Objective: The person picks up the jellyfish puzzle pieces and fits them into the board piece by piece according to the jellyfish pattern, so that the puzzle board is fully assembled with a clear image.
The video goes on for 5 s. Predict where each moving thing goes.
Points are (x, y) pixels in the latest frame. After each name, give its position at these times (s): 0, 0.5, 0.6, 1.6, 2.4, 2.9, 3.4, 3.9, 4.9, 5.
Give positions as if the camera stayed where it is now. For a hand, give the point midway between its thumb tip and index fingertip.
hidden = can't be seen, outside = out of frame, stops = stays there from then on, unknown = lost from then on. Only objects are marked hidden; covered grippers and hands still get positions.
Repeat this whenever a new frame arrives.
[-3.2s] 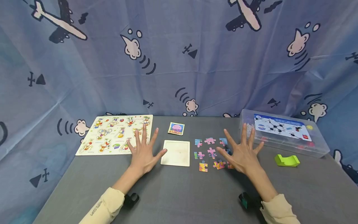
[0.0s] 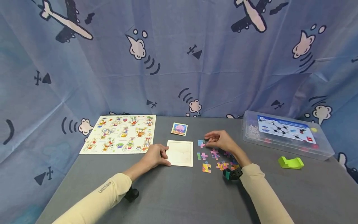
light blue corner puzzle piece with pink patch: (201, 143) (201, 143) (201, 143) (201, 143) (195, 145) (189, 146) (183, 145) (178, 146) (173, 146) (173, 146)
right hand: (212, 141) (210, 142) (210, 142) (210, 141) (203, 144) (198, 143) (193, 143) (187, 144) (182, 145) (181, 144)

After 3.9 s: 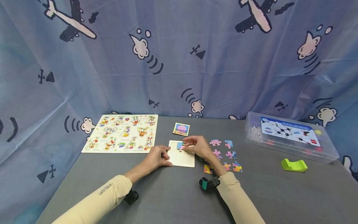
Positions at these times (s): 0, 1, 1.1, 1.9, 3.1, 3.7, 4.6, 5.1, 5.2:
right hand: (189, 144) (184, 145) (183, 145) (187, 143) (219, 138) (226, 140) (223, 140) stops

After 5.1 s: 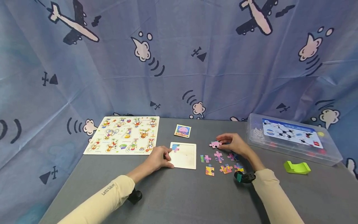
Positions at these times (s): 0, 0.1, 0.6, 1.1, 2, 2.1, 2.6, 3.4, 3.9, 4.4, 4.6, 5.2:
pink jellyfish head puzzle piece: (215, 144) (215, 144) (215, 143) (214, 140) (209, 142) (208, 142) (202, 145) (194, 145) (190, 145) (185, 145) stops
right hand: (223, 143) (223, 143) (223, 142) (223, 140) (218, 142) (217, 142) (210, 144) (203, 145) (198, 145) (194, 145) stops

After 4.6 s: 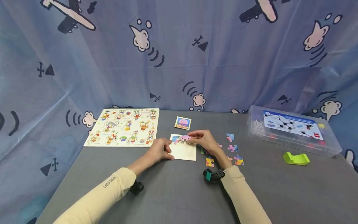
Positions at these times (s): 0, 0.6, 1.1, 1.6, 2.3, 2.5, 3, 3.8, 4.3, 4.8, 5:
right hand: (194, 138) (193, 138) (193, 138) (191, 138) (191, 140) (192, 139) (192, 139) (207, 132) (222, 131) (235, 133) (237, 135)

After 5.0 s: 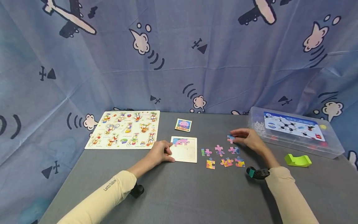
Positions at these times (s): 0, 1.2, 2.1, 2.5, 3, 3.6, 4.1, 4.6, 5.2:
blue corner puzzle piece with pink tab: (231, 139) (231, 138) (228, 137) (226, 137) (219, 137) (209, 138) (201, 138) (194, 140) (191, 142)
right hand: (238, 136) (240, 138) (238, 136) (235, 136) (228, 136) (219, 137) (211, 138) (204, 139) (199, 142)

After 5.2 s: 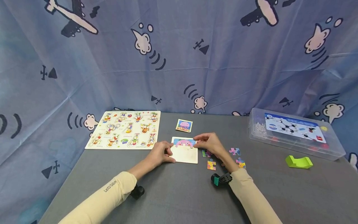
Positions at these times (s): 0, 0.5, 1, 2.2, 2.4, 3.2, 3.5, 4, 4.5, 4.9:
green and pink edge puzzle piece: (207, 153) (207, 153) (207, 153) (207, 153) (207, 153) (210, 149) (209, 149) (206, 149) (198, 150) (191, 148)
right hand: (200, 142) (200, 142) (199, 142) (214, 152) (214, 152) (217, 148) (216, 147) (214, 147) (206, 148) (199, 148)

